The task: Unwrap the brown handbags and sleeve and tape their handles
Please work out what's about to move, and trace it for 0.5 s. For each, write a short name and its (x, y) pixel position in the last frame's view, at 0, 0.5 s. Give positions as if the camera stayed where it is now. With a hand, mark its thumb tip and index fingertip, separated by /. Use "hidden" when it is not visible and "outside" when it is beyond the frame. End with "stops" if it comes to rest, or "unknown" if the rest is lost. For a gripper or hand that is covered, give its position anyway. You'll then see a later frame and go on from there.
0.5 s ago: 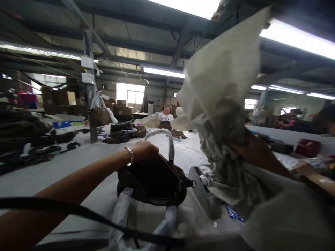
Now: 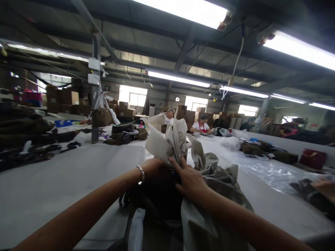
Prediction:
crumpled grey stuffing paper: (202, 178) (202, 188)
left hand: (165, 169)/(169, 167) (168, 240)/(169, 231)
right hand: (179, 186)/(172, 159) (181, 170)/(176, 154)

